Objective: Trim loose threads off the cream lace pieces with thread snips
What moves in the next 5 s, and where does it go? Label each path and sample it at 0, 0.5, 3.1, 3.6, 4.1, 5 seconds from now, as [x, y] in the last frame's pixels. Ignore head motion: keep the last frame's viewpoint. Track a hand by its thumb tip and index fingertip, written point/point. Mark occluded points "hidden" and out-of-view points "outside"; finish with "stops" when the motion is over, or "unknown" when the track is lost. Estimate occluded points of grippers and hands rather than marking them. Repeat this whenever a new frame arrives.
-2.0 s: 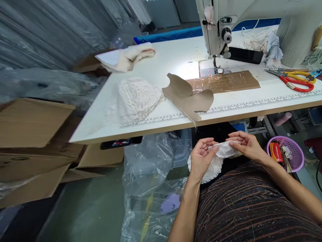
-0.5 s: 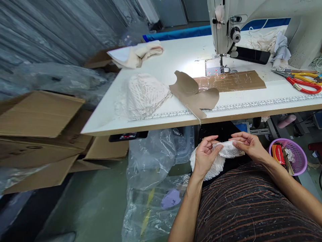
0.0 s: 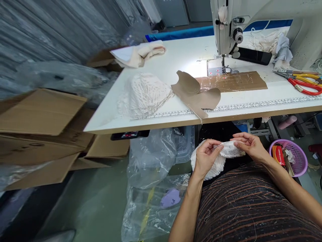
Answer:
cream lace piece: [230, 149] [231, 140] [242, 95] stops
cream lace bundle: [211, 165] [211, 165] [137, 75] hidden hidden hidden
beige fabric piece: [195, 95] [195, 95] [195, 95] [197, 98] [170, 104] [207, 155]
left hand: [224, 146]/[220, 145] [207, 141]/[204, 138] [153, 91]/[140, 71] [181, 103]/[187, 93] [150, 111]/[161, 132] [200, 141]/[198, 146]
right hand: [233, 143]/[232, 137] [230, 133]/[228, 124] unknown

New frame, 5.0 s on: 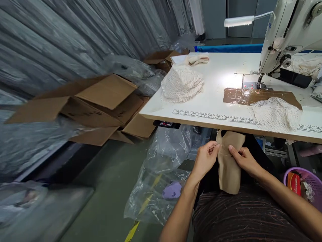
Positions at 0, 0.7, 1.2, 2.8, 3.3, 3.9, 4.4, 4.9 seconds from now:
cream lace piece: [276, 114] [276, 114] [276, 114] [276, 114] [276, 114] [244, 101] [241, 101] [241, 101]
beige fabric piece: [229, 161] [235, 166] [239, 161] [224, 72] [221, 60] stops
left hand: [224, 146]/[220, 150] [218, 146]/[216, 153] [186, 147]/[186, 151] [222, 78]/[224, 77] [230, 73]/[229, 72] [242, 96]/[236, 98] [252, 84]/[253, 88] [248, 83]/[247, 87]
right hand: [226, 147]/[230, 161] [230, 149]/[240, 163] [237, 148]/[241, 159] unknown

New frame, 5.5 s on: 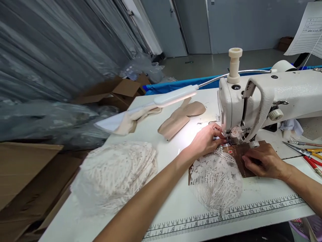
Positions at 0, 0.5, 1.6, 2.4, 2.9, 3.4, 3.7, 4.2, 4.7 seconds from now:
beige fabric piece: [180, 118] [180, 118] [207, 126] [205, 146] [204, 152] [204, 152] [206, 151] [202, 153] [203, 155]
left hand: [225, 139]/[224, 141] [206, 133]/[213, 133] [202, 143]/[214, 133] [221, 169]/[221, 160] [227, 140]/[227, 141] unknown
right hand: [244, 155]/[249, 165] [243, 162]/[238, 163] [236, 171]/[230, 177] [229, 163]/[222, 159] [229, 164]/[224, 157] [232, 160]/[224, 154] [233, 160]/[227, 153] [230, 163]/[223, 155] [230, 162]/[224, 155]

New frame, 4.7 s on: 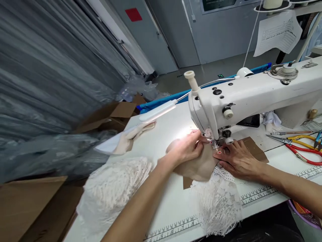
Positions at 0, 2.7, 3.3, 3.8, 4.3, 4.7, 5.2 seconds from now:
beige fabric piece: [193, 159] hidden [184, 168] [191, 159] [197, 155] [194, 155] [194, 155]

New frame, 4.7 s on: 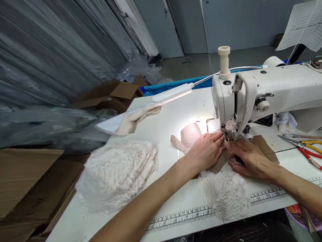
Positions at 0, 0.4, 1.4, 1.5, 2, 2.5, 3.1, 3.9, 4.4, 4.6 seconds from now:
cream lace piece: [224, 192] [224, 192] [224, 192] [224, 192] [224, 192] [212, 166] [207, 165] [204, 158] stops
beige fabric piece: [204, 147] [203, 148] [197, 131] [197, 131] [211, 121] stops
left hand: [226, 146]/[226, 143] [227, 152]/[228, 137] [219, 132]/[222, 132] [218, 129]/[221, 129] [228, 166]/[222, 155] [211, 157]/[211, 149] [190, 162]/[191, 161] [242, 197]/[234, 182] [233, 179]/[232, 168] [227, 158]/[227, 160]
right hand: [231, 162]/[230, 162] [234, 154]/[229, 153] [239, 149]/[230, 146] [239, 148]/[230, 146] [240, 146]/[232, 144] [239, 150]/[230, 150] [229, 169]/[220, 165] [252, 166]/[250, 173] [235, 154]/[229, 158] [233, 157]/[225, 155]

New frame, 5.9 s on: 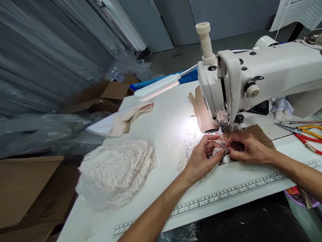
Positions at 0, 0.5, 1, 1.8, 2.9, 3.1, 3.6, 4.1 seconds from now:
left hand: [225, 152]/[220, 141] [225, 153]/[222, 141] [222, 152]/[222, 159] [226, 155]/[224, 148] [226, 156]/[224, 145] [225, 156]/[224, 145] [226, 156]/[227, 154] [224, 153]/[223, 161]
right hand: [228, 149]/[228, 149] [227, 147]/[229, 149] [226, 153]/[228, 154] [223, 154]/[230, 155] [226, 143]/[229, 148] [226, 151]/[223, 151] [224, 153]/[230, 156] [227, 148]/[231, 152]

